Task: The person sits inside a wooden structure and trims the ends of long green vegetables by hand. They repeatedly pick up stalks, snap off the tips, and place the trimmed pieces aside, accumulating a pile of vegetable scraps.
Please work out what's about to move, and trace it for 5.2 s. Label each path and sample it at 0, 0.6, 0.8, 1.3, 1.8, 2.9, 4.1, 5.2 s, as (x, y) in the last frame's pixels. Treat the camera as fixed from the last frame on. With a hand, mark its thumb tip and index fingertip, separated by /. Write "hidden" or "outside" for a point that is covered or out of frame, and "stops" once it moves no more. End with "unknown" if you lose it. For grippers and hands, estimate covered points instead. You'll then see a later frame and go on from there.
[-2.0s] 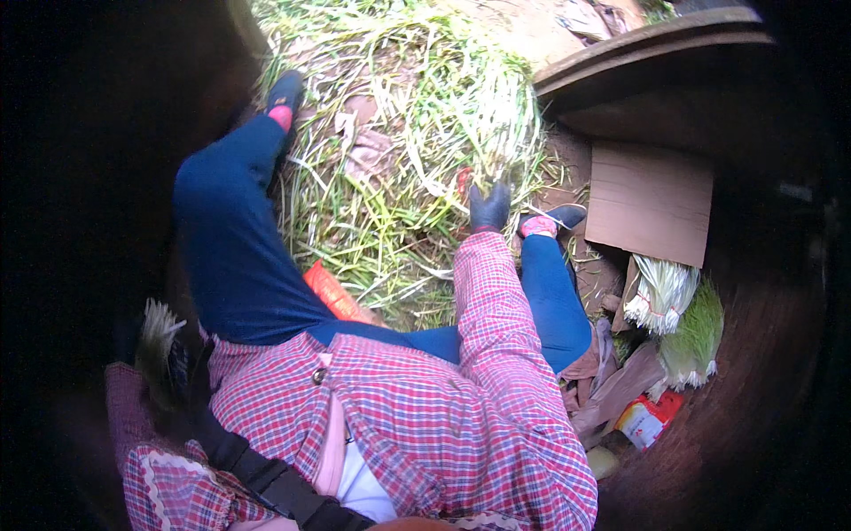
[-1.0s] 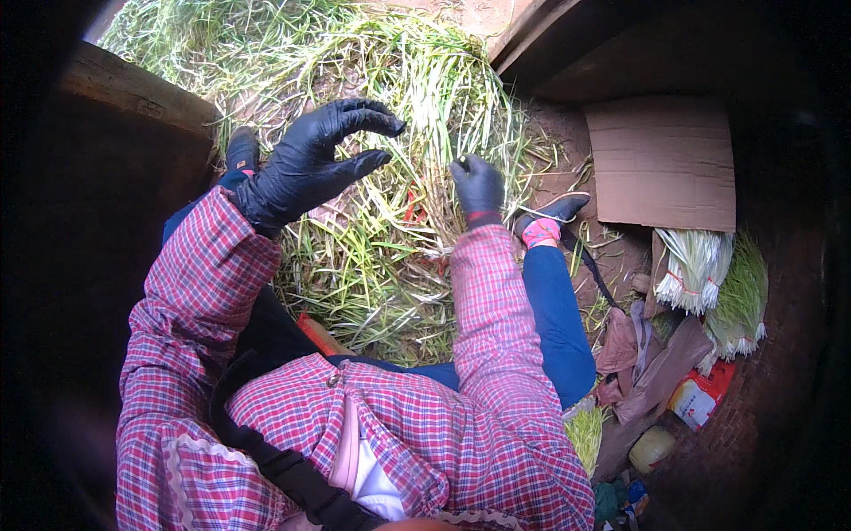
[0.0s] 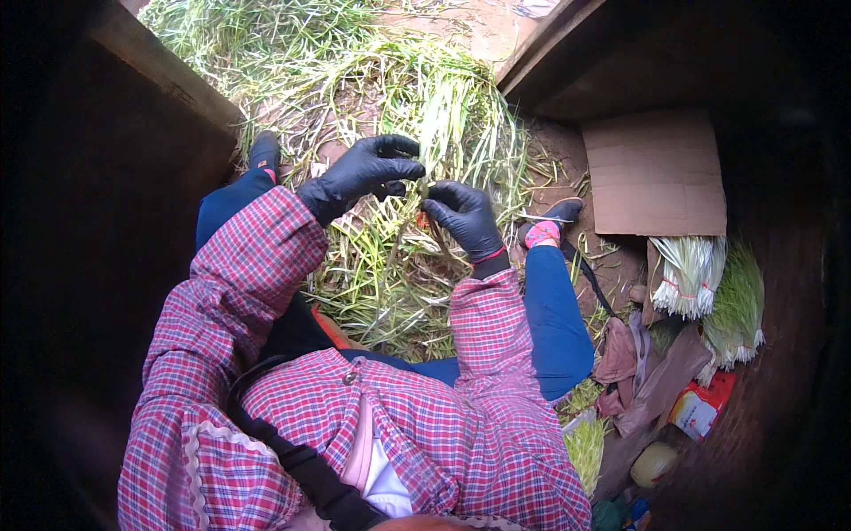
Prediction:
bunch of peeled pale green stalks: (427, 179) (397, 165) (400, 162) (397, 180) (270, 106) (224, 151) (343, 187) (315, 173)
left hand: (418, 166)/(421, 152) (399, 169)/(403, 175) (386, 147)/(395, 154) (393, 160)/(398, 169) (257, 83)/(273, 83) (217, 105)/(234, 87) (368, 191)/(369, 182) (350, 183)/(337, 169)
right hand: (425, 203)/(426, 192) (416, 196)/(417, 193) (439, 197)/(443, 197) (404, 206)/(406, 181) (489, 235)/(493, 231) (434, 188)/(440, 187) (366, 220)/(364, 209) (394, 167)/(394, 163)

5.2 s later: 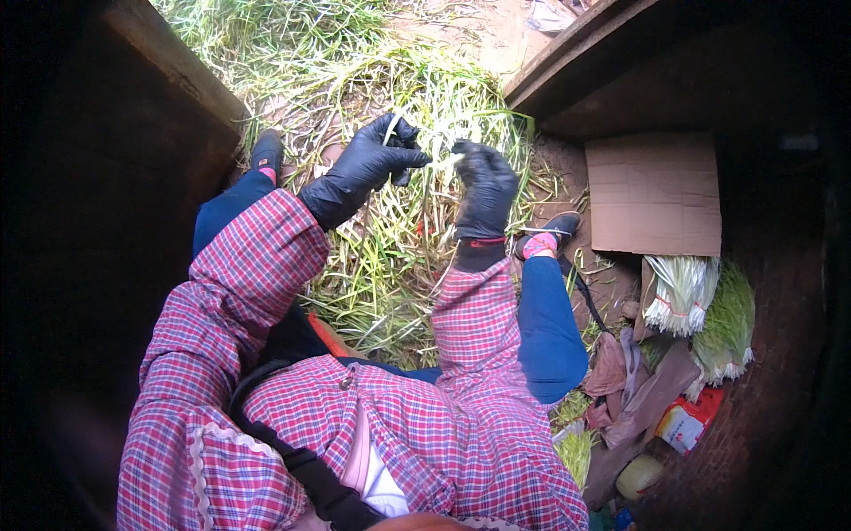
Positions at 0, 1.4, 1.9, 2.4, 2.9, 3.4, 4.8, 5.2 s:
bunch of peeled pale green stalks: (386, 143) (290, 126) (335, 127) (307, 124) (363, 139) (391, 168) (347, 150) (336, 142)
long green leafy stalk: (432, 165) (359, 119) (383, 159) hidden hidden hidden hidden hidden
long green leafy stalk: hidden hidden hidden hidden (495, 189) (416, 183) (388, 165) (366, 166)
left hand: (421, 158)/(409, 143) (289, 69)/(306, 59) (365, 105)/(373, 101) (283, 59)/(298, 53) (383, 116)/(397, 105) (420, 171)/(419, 169) (372, 119)/(384, 127) (350, 88)/(367, 93)
right hand: (467, 149)/(466, 145) (511, 234)/(508, 237) (386, 207)/(381, 213) (443, 156)/(453, 141) (490, 195)/(489, 190) (432, 193)/(430, 188) (448, 253)/(452, 249) (381, 219)/(372, 212)

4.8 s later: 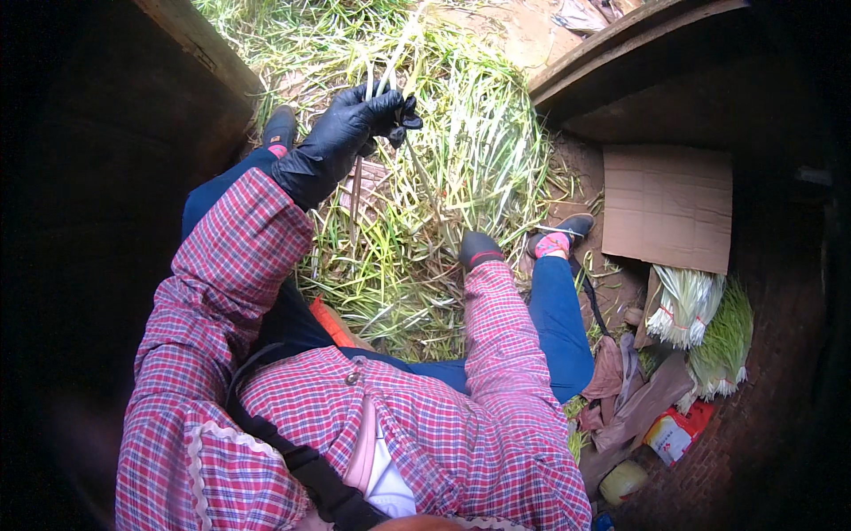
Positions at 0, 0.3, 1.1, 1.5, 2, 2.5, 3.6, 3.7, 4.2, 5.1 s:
bunch of peeled pale green stalks: (366, 126) (355, 117) (354, 130) (260, 78) (323, 70) (372, 105) (430, 157) (423, 146) (344, 90) (351, 119)
long green leafy stalk: (410, 146) (385, 144) (389, 156) (293, 57) hidden hidden hidden hidden hidden hidden
long green leafy stalk: hidden hidden hidden hidden (529, 164) (527, 167) (463, 154) (453, 155) (385, 92) (388, 117)
left hand: (397, 94)/(407, 105) (374, 59)/(393, 66) (348, 57)/(365, 62) (227, 31)/(244, 10) (326, 21)/(354, 15) (393, 62)/(417, 58) (460, 168)/(456, 171) (455, 146)/(450, 148) (376, 50)/(380, 59) (395, 89)/(397, 93)
right hand: (460, 241)/(464, 238) (396, 203)/(387, 194) (430, 216)/(416, 216) (490, 236)/(496, 236) (522, 180)/(521, 188) (518, 194)/(518, 184) (462, 178)/(454, 176) (455, 184)/(448, 190) (498, 254)/(507, 258) (412, 166)/(426, 145)

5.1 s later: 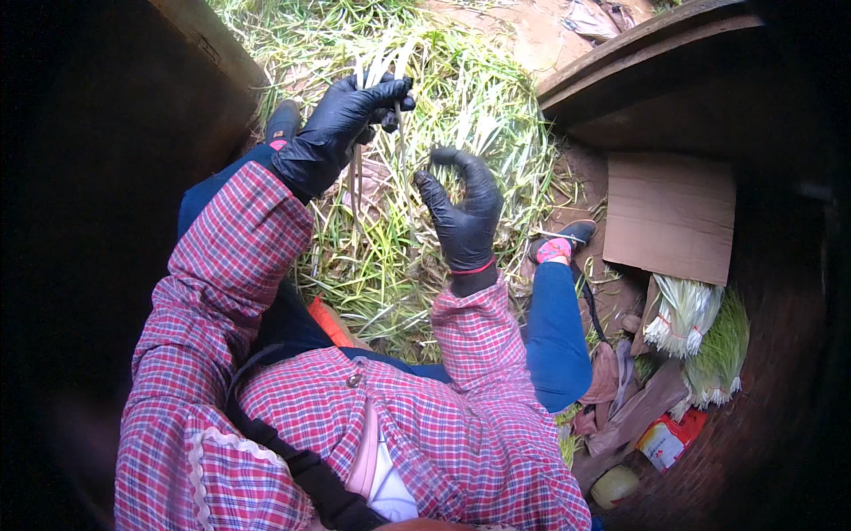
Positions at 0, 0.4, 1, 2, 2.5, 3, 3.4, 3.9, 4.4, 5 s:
bunch of peeled pale green stalks: (362, 119) (346, 111) (335, 115) (385, 132) (405, 159) (389, 130) (403, 159) (361, 129) (355, 123) (306, 90)
long green leafy stalk: hidden hidden (539, 176) (516, 160) (437, 170) (430, 153) (442, 181) (425, 182) (417, 155) hidden
left hand: (409, 91)/(410, 95) (381, 62)/(390, 65) (337, 51)/(366, 49) (401, 121)/(423, 103) (441, 167)/(436, 162) (435, 122)/(430, 118) (432, 175)/(421, 166) (398, 103)/(401, 111) (392, 94)/(401, 98) (284, 47)/(300, 27)
right hand: (422, 170)/(437, 149) (394, 180)/(379, 180) (530, 204)/(531, 189) (507, 191)/(511, 174) (439, 189)/(432, 189) (469, 231)/(474, 217) (484, 187)/(478, 177) (419, 205)/(405, 208) (432, 202)/(419, 201) (458, 242)/(454, 243)

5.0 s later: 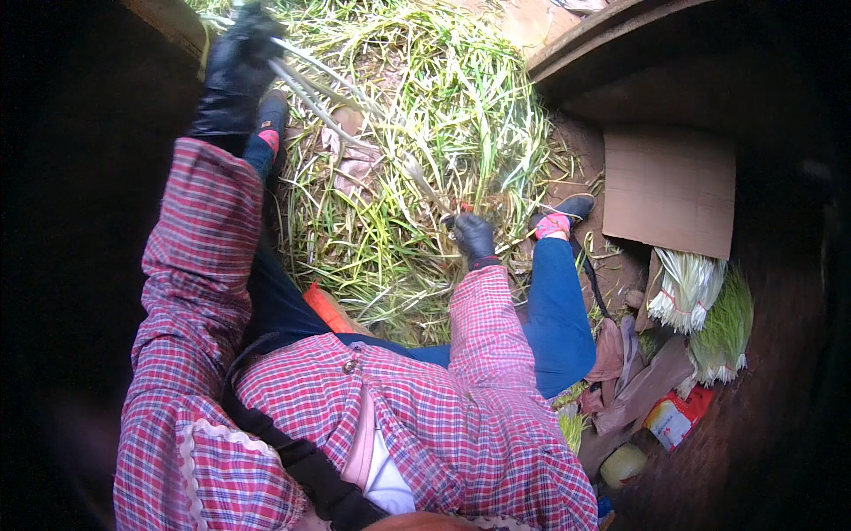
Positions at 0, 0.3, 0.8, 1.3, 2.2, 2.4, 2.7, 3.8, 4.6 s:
bunch of peeled pale green stalks: (286, 73) (305, 77) (344, 108) (388, 136) (384, 127) (376, 119) (396, 137) (299, 96) (348, 118)
long green leafy stalk: hidden hidden (561, 159) (466, 157) (438, 141) (429, 131) (429, 154) (359, 98) (381, 165)
left hand: (261, 33)/(277, 13) (269, 30)/(293, 5) (367, 40)/(392, 34) (436, 133)/(435, 123) (427, 115)/(413, 109) (422, 108)/(412, 103) (439, 137)/(430, 127) (306, 32)/(324, 31) (374, 85)/(382, 82)
right hand: (452, 219)/(449, 220) (487, 189)/(487, 182) (540, 177)/(540, 170) (469, 174)/(467, 166) (482, 179)/(477, 181) (492, 202)/(500, 206) (446, 166)/(444, 157) (501, 213)/(501, 211) (468, 161)/(476, 159)

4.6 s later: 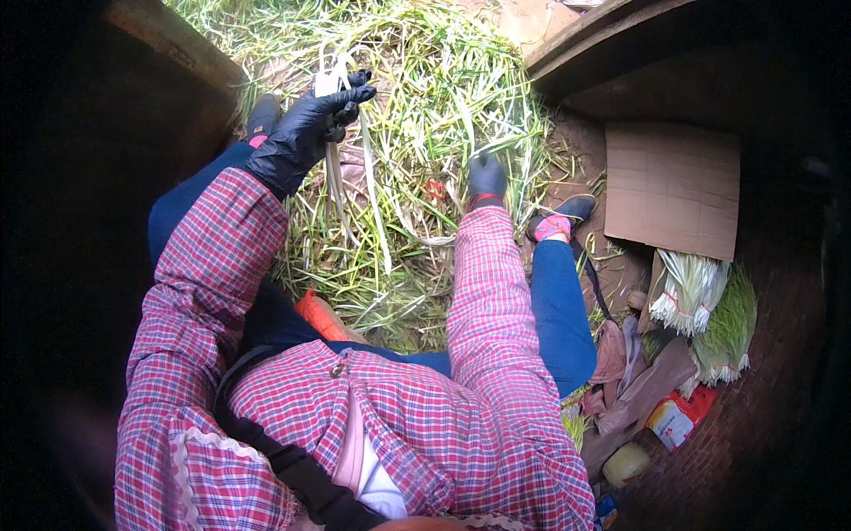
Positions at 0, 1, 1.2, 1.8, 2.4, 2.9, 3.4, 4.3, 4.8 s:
bunch of peeled pale green stalks: (335, 126) (379, 148) (384, 154) (384, 157) (314, 110) (326, 121) (326, 123) (331, 112) (322, 135)
long green leafy stalk: (476, 146) (434, 163) (418, 167) (412, 164) (382, 154) (364, 130) (369, 138) hidden hidden
left hand: (359, 92)/(369, 87) (415, 152)/(418, 150) (417, 170)/(417, 152) (409, 158)/(409, 155) (340, 70)/(351, 77) (358, 89)/(363, 94) (353, 72)/(362, 79) (344, 54)/(364, 53) (332, 75)/(350, 65)
right hand: (463, 164)/(472, 162) (436, 193)/(437, 180) (415, 194)/(418, 186) (406, 187)/(400, 179) (426, 229)/(435, 230) (373, 182)/(376, 163) (383, 178)/(375, 167) (426, 202)/(447, 171) (461, 177)/(464, 171)

